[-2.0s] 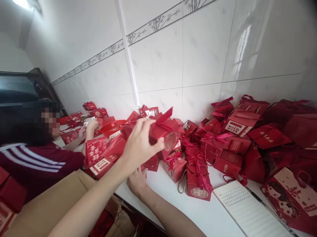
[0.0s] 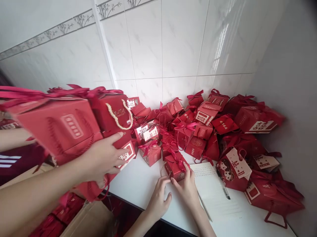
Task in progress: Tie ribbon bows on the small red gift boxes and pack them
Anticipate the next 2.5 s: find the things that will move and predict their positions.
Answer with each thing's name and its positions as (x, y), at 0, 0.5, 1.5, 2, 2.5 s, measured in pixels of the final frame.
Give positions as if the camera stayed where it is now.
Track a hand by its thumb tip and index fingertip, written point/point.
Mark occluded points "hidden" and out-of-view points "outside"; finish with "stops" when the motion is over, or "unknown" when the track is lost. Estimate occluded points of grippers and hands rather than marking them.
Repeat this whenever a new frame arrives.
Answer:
small red gift box with ribbon and gold lettering: (176, 166) (177, 129) hidden hidden (174, 153)
red gift box with gold cord handle: (169, 146) (169, 146) (158, 146) (174, 144) (195, 111)
left hand: (168, 194)/(171, 181) (148, 191)/(149, 180) (160, 177)/(154, 167) (160, 144)/(165, 142) (154, 138)/(155, 135)
right hand: (175, 176)/(183, 162) (171, 142)/(186, 127) (166, 144)/(169, 136) (174, 147)/(181, 135) (182, 119)/(200, 109)

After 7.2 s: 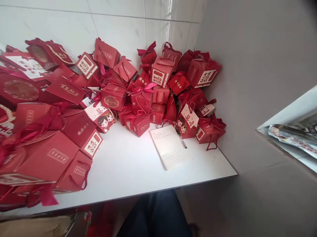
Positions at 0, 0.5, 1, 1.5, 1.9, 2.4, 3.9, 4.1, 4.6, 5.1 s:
small red gift box with ribbon and gold lettering: (139, 123) (139, 123) (139, 123) (139, 123) (137, 126) (162, 121) (163, 136) (166, 136) (171, 145) (169, 149)
lined notepad: (168, 146) (168, 146) (168, 146) (169, 154) (169, 171) stops

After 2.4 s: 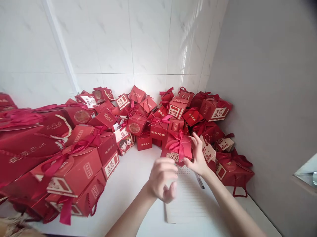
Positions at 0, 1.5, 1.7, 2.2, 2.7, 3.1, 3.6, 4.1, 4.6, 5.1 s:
small red gift box with ribbon and gold lettering: (177, 149) (178, 165) (181, 167) (188, 175) (185, 181) (185, 183) (188, 184) (188, 187) (192, 190) (191, 185)
left hand: (174, 176)/(174, 174) (168, 156)/(162, 163) (154, 146)/(153, 148) (165, 111)/(171, 119) (166, 130)/(161, 143) (181, 168)/(180, 169) (184, 167)/(183, 170) (181, 163)/(183, 165) (186, 169)/(185, 167) (175, 148)/(175, 151)
right hand: (179, 156)/(189, 134) (194, 141)/(194, 146) (220, 133)/(218, 137) (218, 111)/(221, 107) (200, 130)/(193, 137) (185, 165)/(182, 167) (189, 163)/(186, 166) (191, 170)/(188, 168) (203, 154)/(206, 157) (200, 153)/(209, 157)

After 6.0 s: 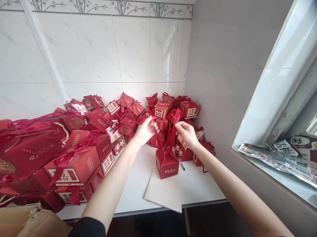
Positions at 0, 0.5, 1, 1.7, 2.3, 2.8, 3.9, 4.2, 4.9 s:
small red gift box with ribbon and gold lettering: (167, 163) (165, 166) (165, 167) (164, 167) (165, 167) (167, 166) (167, 165) (167, 164) (168, 189)
left hand: (153, 118)/(151, 126) (165, 126)/(165, 122) (166, 124)/(165, 128) (166, 127)/(164, 128) (163, 129)/(162, 128) (140, 155)/(137, 158) (159, 158)/(155, 164) (161, 157)/(157, 163) (156, 180)/(154, 188)
right hand: (174, 125)/(176, 129) (171, 120)/(170, 122) (162, 121)/(169, 116) (163, 136)/(165, 132) (170, 127)/(167, 126) (197, 145)/(196, 139) (173, 153)/(177, 157) (174, 155)/(177, 159) (181, 183)/(186, 191)

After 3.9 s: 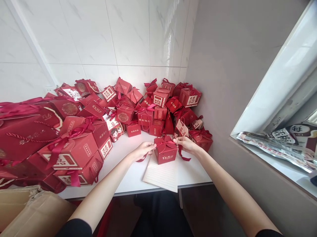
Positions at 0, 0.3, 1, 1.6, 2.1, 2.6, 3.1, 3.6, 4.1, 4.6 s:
small red gift box with ribbon and gold lettering: (165, 150) (166, 150) (166, 171) (166, 173) stops
left hand: (157, 145)/(153, 150) (159, 144)/(156, 149) (154, 164)/(152, 171) (157, 160)/(154, 164) (157, 152)/(159, 157) (166, 153)/(163, 154) (163, 152)/(160, 157) (161, 156)/(162, 159) (167, 152)/(167, 151) (163, 160)/(165, 162)
right hand: (172, 140)/(175, 144) (172, 141)/(175, 146) (179, 167)/(183, 173) (167, 157)/(163, 159) (166, 157)/(164, 157) (165, 159)/(162, 157) (166, 156)/(165, 157) (164, 159)/(164, 161) (162, 160)/(165, 164) (162, 159)/(169, 157)

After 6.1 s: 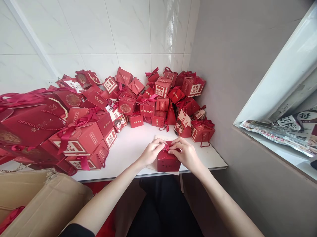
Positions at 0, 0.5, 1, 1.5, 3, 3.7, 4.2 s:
left hand: (164, 144)/(167, 151) (162, 142)/(165, 148) (162, 149)/(162, 152) (162, 151)/(162, 155) (162, 146)/(161, 146) (169, 150)/(168, 153) (169, 151)/(168, 153)
right hand: (169, 149)/(169, 152) (176, 147)/(178, 150) (182, 149)/(180, 153) (181, 146)/(187, 160) (174, 133)/(174, 138) (162, 140)/(159, 145) (162, 133)/(163, 137)

